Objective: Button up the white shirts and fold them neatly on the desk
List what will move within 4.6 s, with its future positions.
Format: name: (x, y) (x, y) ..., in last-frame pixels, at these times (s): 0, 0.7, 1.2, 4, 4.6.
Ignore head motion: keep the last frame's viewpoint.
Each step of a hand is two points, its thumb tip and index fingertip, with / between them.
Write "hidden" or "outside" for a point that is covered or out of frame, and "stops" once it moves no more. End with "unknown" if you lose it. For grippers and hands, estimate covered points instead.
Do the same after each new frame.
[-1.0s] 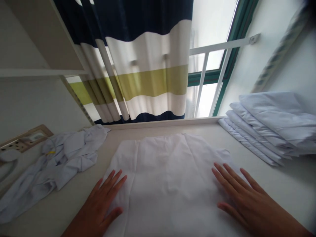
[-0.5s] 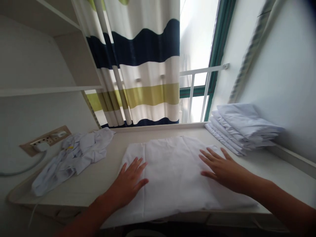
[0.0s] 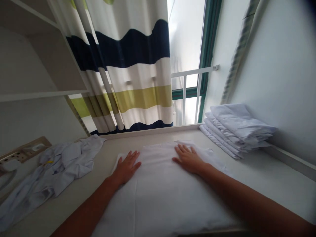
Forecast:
white shirt: (165, 188) (162, 187) (170, 187) (201, 203) (206, 182)
left hand: (140, 162)/(140, 153) (121, 159)/(116, 157) (125, 164)/(118, 168) unknown
right hand: (173, 158)/(175, 147) (176, 165)/(179, 148) outside/(107, 231) (216, 206)/(199, 177) (262, 197)/(249, 185)

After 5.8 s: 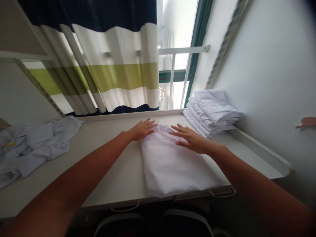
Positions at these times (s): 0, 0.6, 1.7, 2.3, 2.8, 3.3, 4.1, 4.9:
white shirt: (173, 161) (165, 150) (135, 202) (133, 199) (122, 163) (122, 161) (135, 199) outside
left hand: (155, 132)/(158, 126) (164, 173)/(171, 152) (113, 212)/(127, 180) (116, 205)/(126, 187) (124, 151)/(126, 157) (134, 149)/(138, 141) (133, 166)/(137, 150) (135, 158)/(146, 155)
right hand: (177, 144)/(170, 134) (180, 153)/(170, 143) (197, 204)/(168, 187) (177, 208)/(161, 189) (160, 146)/(160, 149) (140, 165)/(140, 143) (168, 223)/(150, 178) (182, 217)/(166, 189)

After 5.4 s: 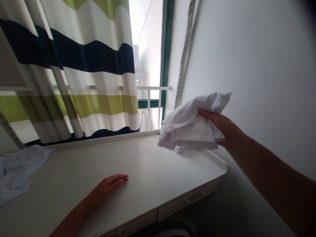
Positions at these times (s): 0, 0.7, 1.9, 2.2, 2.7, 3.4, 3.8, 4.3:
white shirt: (193, 124) hidden (177, 125) (181, 128) stops
white shirt: (20, 170) (20, 170) (20, 170) outside (15, 200) (69, 200) (76, 209) (81, 220)
left hand: (123, 180)/(129, 178) (125, 183)/(131, 181) (109, 184)/(113, 185) (22, 190)/(21, 183) (126, 209)/(130, 204) outside/(50, 218) (41, 209)/(49, 214) unknown

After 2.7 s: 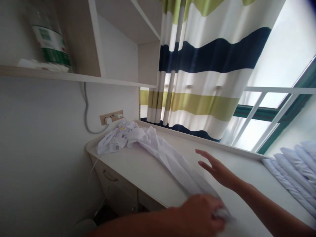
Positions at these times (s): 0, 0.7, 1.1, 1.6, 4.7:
white shirt: (156, 148) (177, 170) (239, 199) (232, 205) outside
left hand: (224, 223)/(228, 221) (156, 183)/(161, 170) (172, 165)/(171, 170) unknown
right hand: (198, 164)/(195, 153) (225, 206)/(215, 186) (257, 198)/(247, 182) (223, 176)/(220, 190) (241, 174)/(245, 178)

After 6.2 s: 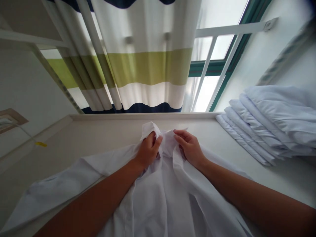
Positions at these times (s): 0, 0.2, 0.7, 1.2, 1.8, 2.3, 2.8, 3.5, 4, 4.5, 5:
white shirt: (165, 194) (163, 181) (164, 175) (167, 176) (169, 180) (167, 178) (167, 180) (166, 182) stops
left hand: (161, 138)/(159, 144) (158, 137)/(157, 145) (159, 137)/(162, 138) (162, 141)/(158, 147) (164, 150)/(166, 150) (166, 143)/(170, 151) (168, 145)/(168, 153) (168, 147)/(169, 155) (169, 147)/(169, 156) (167, 146)/(165, 154) (167, 146)/(170, 151)
right hand: (174, 136)/(173, 133) (173, 138)/(172, 138) (172, 145)/(168, 141) (173, 144)/(171, 143) (170, 146)/(168, 145) (169, 146)/(168, 145) (173, 146)/(168, 145) (170, 147)/(168, 147) stops

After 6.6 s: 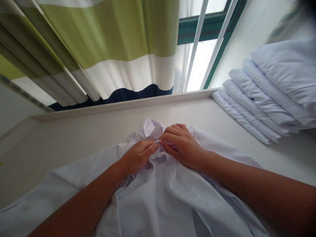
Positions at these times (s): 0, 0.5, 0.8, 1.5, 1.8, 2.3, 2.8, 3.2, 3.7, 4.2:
left hand: (161, 143)/(160, 155) (158, 141)/(161, 150) (157, 142)/(159, 151) (158, 142)/(161, 151) (157, 141)/(160, 150) (157, 141)/(162, 145) (158, 141)/(162, 146) (158, 142)/(161, 148) stops
right hand: (161, 143)/(161, 146) (161, 142)/(159, 143) (162, 142)/(160, 142) (161, 142)/(161, 143) (161, 144)/(159, 142) (161, 144)/(159, 143) (161, 140)/(161, 140) (161, 142)/(163, 142) (161, 141)/(164, 140) (161, 141)/(164, 139)

